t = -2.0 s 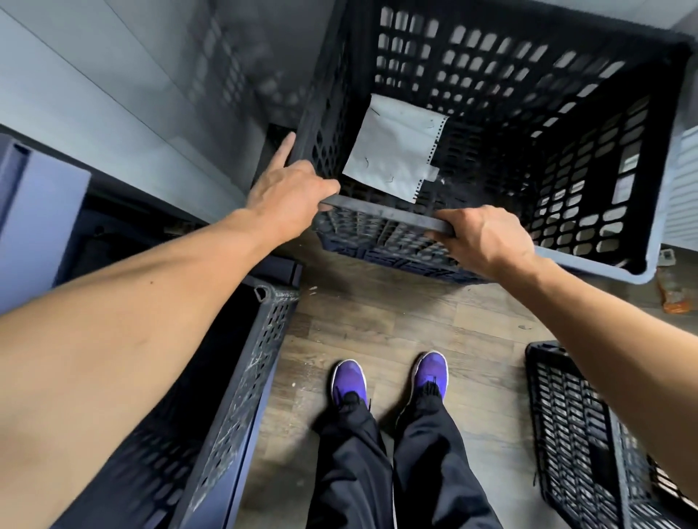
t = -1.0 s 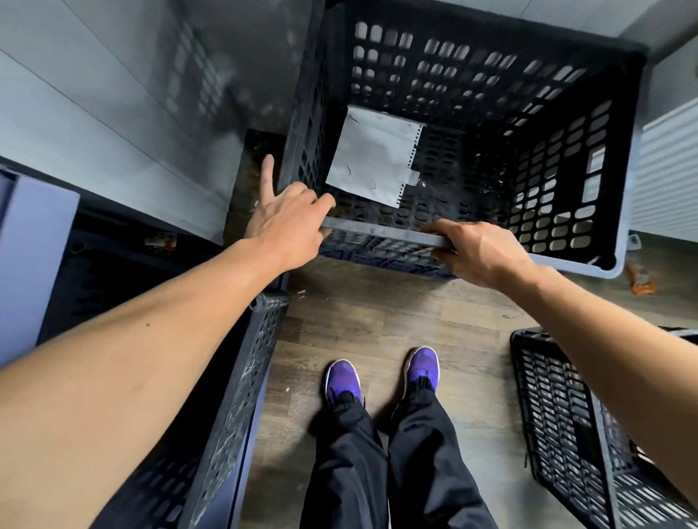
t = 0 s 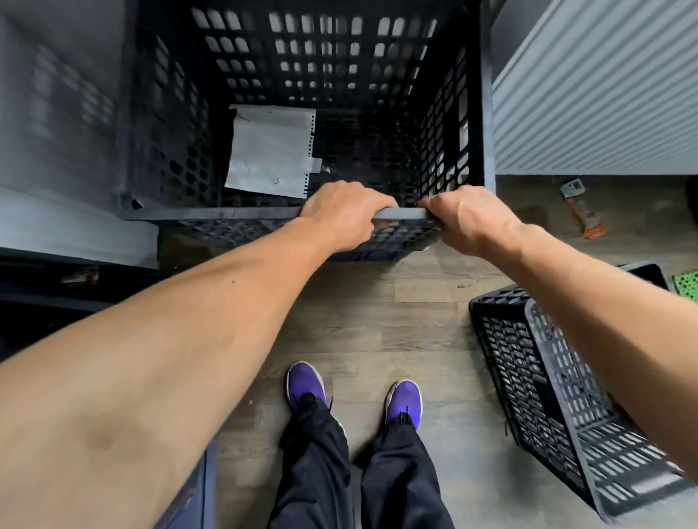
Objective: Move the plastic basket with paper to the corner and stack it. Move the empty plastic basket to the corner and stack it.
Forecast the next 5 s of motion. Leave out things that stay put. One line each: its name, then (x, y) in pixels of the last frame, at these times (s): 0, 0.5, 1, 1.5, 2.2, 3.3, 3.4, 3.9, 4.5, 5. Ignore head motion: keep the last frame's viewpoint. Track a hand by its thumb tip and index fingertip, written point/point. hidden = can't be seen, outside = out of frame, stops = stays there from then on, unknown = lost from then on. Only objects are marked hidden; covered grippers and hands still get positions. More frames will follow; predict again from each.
black plastic basket with paper: (316, 120) (316, 111) (319, 112) (325, 117) (229, 129) stops
black slotted basket with grey rim: (583, 398) (583, 398) (583, 398) (583, 398) (583, 398) (609, 376) (607, 377) (629, 389) (696, 456) outside
left hand: (369, 217)/(398, 210) (390, 222)/(390, 220) (378, 220)/(379, 220) (404, 256)/(402, 198) (574, 400)/(603, 370) (536, 376)/(547, 380) (537, 373)/(545, 378) (584, 397)/(577, 386) (687, 499)/(663, 457) outside
right hand: (439, 224)/(428, 213) (425, 227)/(422, 213) (417, 218)/(421, 218) (446, 258)/(435, 202) (618, 433)/(625, 394) (560, 443)/(563, 427) (560, 440)/(560, 427) (616, 474)/(613, 470) outside outside

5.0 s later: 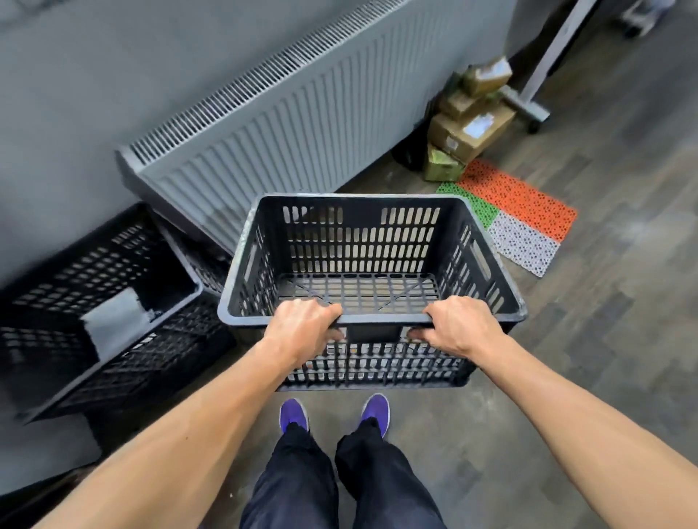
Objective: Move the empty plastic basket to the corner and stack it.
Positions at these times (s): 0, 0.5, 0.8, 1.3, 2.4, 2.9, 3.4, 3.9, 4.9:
black slotted basket with grey rim: (371, 284) (279, 249) (192, 273) (56, 319) (43, 259) (68, 263) (58, 257) stops
left hand: (346, 327)/(332, 311) (219, 351)/(197, 336) (79, 406)/(54, 390) outside outside outside outside outside outside
right hand: (403, 330)/(432, 318) (298, 333)/(339, 309) (165, 377)/(217, 338) outside/(26, 384) outside/(21, 265) (30, 320)/(71, 295) (31, 312)/(70, 292) (16, 314)/(41, 299) (67, 285)/(67, 283)

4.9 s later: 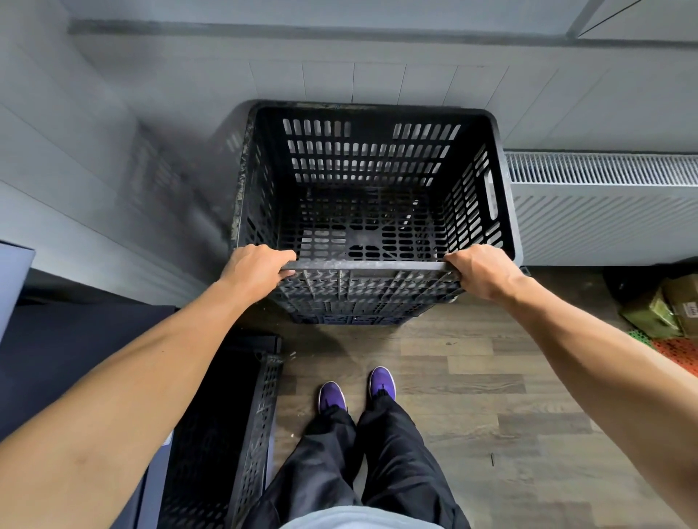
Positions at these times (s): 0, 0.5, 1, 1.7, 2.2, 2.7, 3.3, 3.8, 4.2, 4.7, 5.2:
left hand: (290, 264)/(284, 262) (295, 265)/(288, 261) (301, 252)/(292, 245) (242, 220)/(227, 220) (240, 217)/(226, 218) (237, 224)/(227, 223) (240, 212)/(231, 219) (240, 212)/(228, 220) (239, 217)/(228, 224) (240, 213)/(227, 220) (239, 204)/(224, 206)
right hand: (457, 270)/(453, 266) (458, 274)/(454, 268) (433, 277)/(428, 271) (389, 267)/(376, 264) (383, 263)/(374, 258) (392, 273)/(397, 268) (391, 267)/(401, 264) (393, 268)/(399, 265) (390, 271)/(393, 267) (386, 271)/(393, 267) (355, 263)/(364, 261)

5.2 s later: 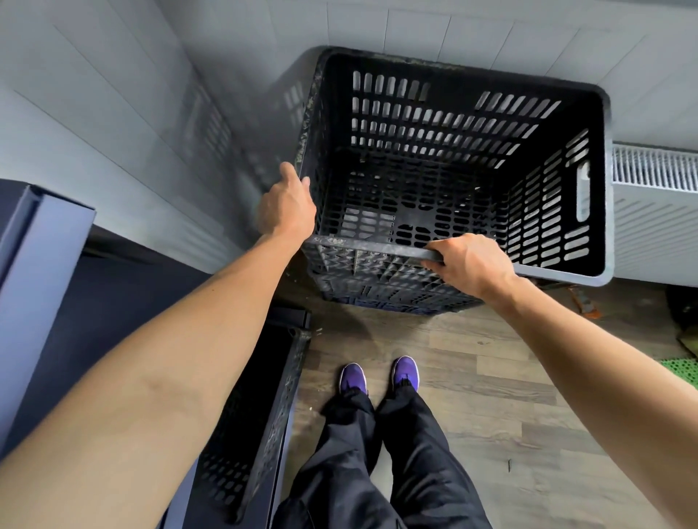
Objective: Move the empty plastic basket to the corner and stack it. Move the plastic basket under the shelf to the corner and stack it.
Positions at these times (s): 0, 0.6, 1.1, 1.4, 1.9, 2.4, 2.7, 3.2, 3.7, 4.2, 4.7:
black slotted basket with grey rim: (447, 178) (448, 180) (442, 184) (441, 181) (438, 185) (454, 190) (460, 188) (468, 195) (489, 218) (477, 267) (477, 267)
left hand: (302, 174)/(284, 174) (302, 191)/(292, 190) (295, 196)/(283, 194) (301, 193)/(281, 177) (461, 270)/(447, 256) (470, 271)/(461, 261) (475, 270)/(463, 262) (464, 276)/(463, 242) (432, 323)/(430, 280) (341, 440)/(323, 407) (297, 495)/(274, 472)
right hand: (423, 256)/(431, 254) (436, 259)/(442, 256) (425, 262)/(430, 260) (426, 262)/(434, 262) (548, 285)/(554, 279) (547, 286)/(548, 280) (539, 284)/(551, 281) (537, 285)/(548, 271) (507, 310)/(503, 272) (407, 410)/(381, 385) (349, 454)/(328, 436)

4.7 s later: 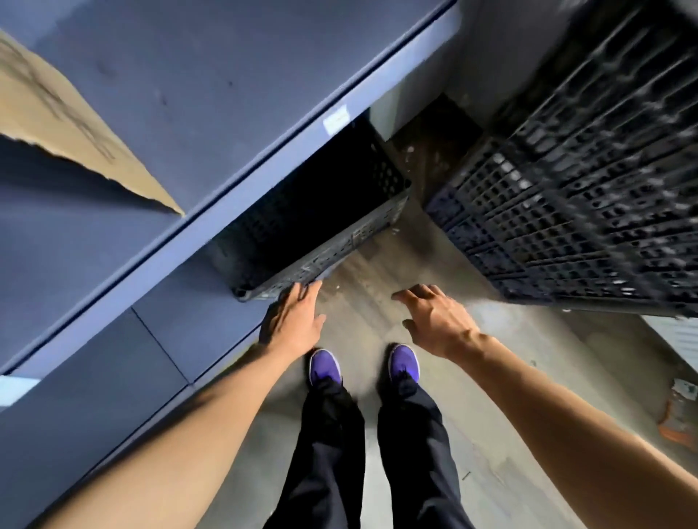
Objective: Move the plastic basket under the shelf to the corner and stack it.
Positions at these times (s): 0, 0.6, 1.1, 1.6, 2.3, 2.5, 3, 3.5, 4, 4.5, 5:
black basket with round emblem: (311, 213) (298, 200) (302, 211) (329, 247) (402, 379) (469, 457) outside hidden hidden hidden hidden
left hand: (324, 312)/(316, 277) (308, 264)/(306, 249) (302, 277)/(302, 258) (312, 303)/(310, 283) (329, 389)/(350, 372) (370, 432)/(388, 415) outside unknown
right hand: (403, 318)/(391, 288) (371, 241)/(354, 214) (358, 245)/(357, 227) (378, 279)/(387, 263) (443, 447)/(463, 441) (504, 527)/(515, 515) outside unknown

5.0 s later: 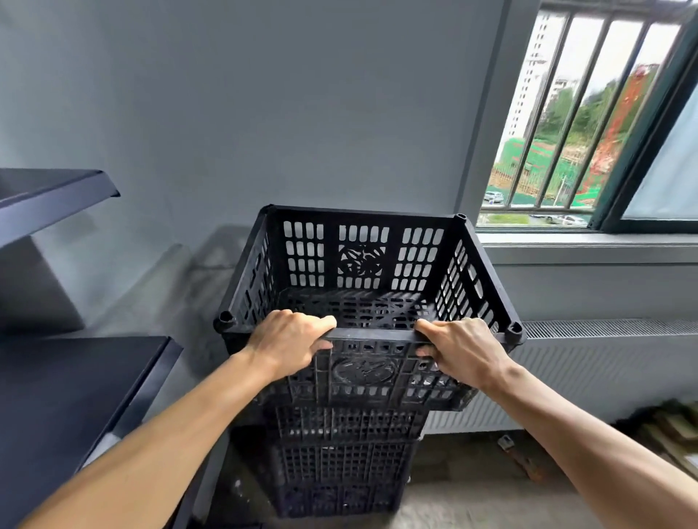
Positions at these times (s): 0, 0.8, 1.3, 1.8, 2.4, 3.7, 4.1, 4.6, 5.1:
black basket with round emblem: (365, 305) (361, 282) (360, 282) (358, 284) (354, 287) (351, 287) stops
left hand: (336, 338)/(329, 320) (335, 300)/(330, 288) (341, 306)/(324, 304) (340, 301)/(318, 302) (337, 307)/(317, 309) (337, 303)/(321, 299) (341, 305)/(322, 305) (339, 305)/(323, 299) (337, 308)/(323, 299)
right hand: (425, 344)/(426, 330) (398, 300)/(402, 292) (392, 304)/(401, 294) (394, 303)/(403, 298) (392, 309)/(402, 304) (391, 309)/(401, 301) (394, 311)/(403, 302) (392, 309)/(402, 304) (391, 311)/(399, 307)

